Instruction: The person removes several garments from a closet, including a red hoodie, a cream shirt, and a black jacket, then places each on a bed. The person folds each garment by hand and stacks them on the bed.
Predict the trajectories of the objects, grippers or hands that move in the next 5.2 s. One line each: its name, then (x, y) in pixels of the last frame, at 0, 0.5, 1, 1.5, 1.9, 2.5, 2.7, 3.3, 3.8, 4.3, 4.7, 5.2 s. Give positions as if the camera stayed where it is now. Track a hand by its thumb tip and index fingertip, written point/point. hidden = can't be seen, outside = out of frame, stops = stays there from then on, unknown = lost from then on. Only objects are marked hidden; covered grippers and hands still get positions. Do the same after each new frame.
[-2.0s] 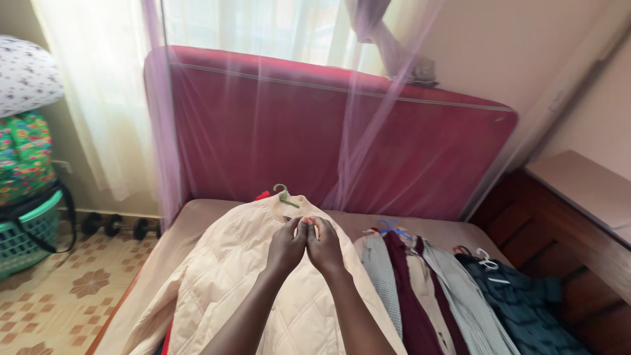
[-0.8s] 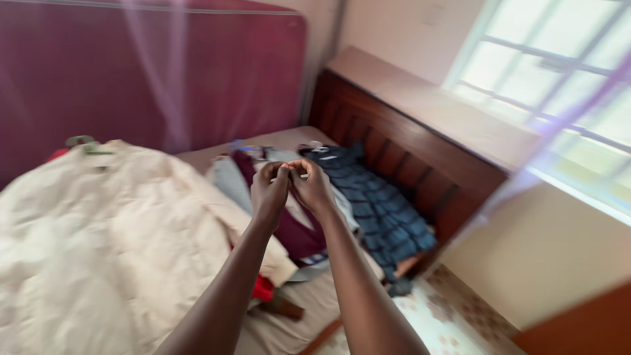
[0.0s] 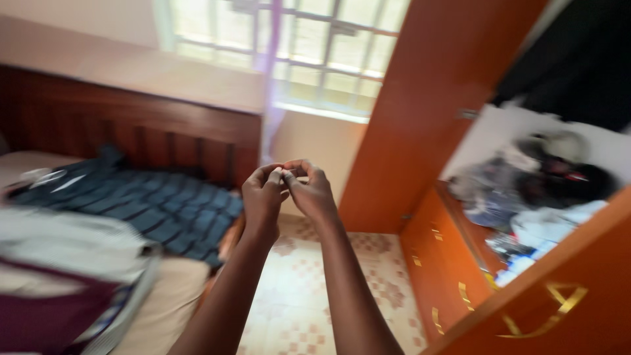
black jacket on a black hanger: (582, 61) (582, 61) (582, 61) (582, 61) (582, 61) (582, 61) (582, 61) (582, 61) (582, 61) (612, 7) (622, 3) outside
left hand: (277, 172)/(284, 168) (353, 133)/(360, 133) (407, 117)/(417, 117) (474, 85)/(483, 85) (501, 77)/(511, 79) (513, 37)/(523, 35) (511, 21)/(519, 19) (536, 0)/outside outside outside outside outside
right hand: (287, 172)/(285, 170) (361, 137)/(361, 136) (415, 124)/(417, 119) (477, 86)/(483, 83) (504, 79)/(508, 78) (522, 46)/(526, 40) (529, 37)/(535, 29) (553, 10)/(558, 1) outside outside outside outside

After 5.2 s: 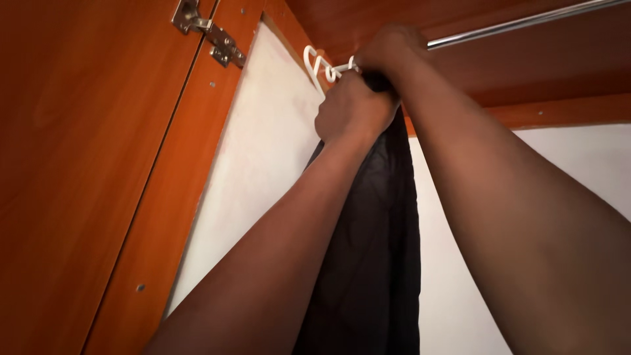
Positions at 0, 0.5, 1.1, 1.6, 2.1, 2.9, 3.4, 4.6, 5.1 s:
black jacket on a black hanger: (373, 242) (376, 232) (377, 223) (384, 241) (394, 280) outside outside hidden hidden
left hand: (403, 88)/(364, 81) (393, 105)/(378, 101) (388, 127)/(364, 114) (400, 144)/(379, 127) (446, 188)/(406, 162) (412, 269)/(361, 229) outside/(303, 264) unknown
right hand: (363, 66)/(383, 57) (370, 77)/(381, 76) (366, 99)/(371, 94) (378, 112)/(379, 121) (400, 153)/(410, 146) (572, 186)/(558, 158) unknown

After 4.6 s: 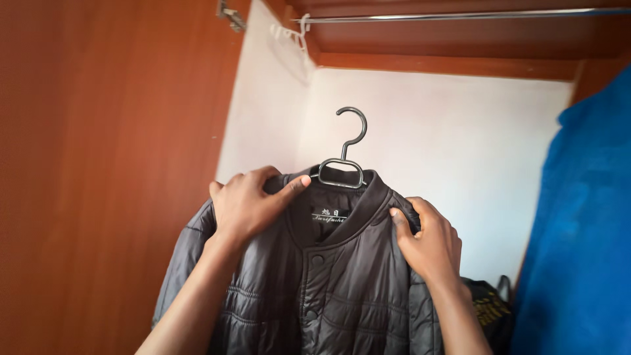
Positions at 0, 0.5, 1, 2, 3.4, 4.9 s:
black jacket on a black hanger: (311, 291) outside outside hidden hidden hidden
left hand: (306, 184)/(278, 182) (296, 224)/(278, 202) (189, 333)/(157, 277) unknown
right hand: (393, 212)/(402, 207) (419, 244)/(427, 219) (350, 336)/(387, 287) unknown

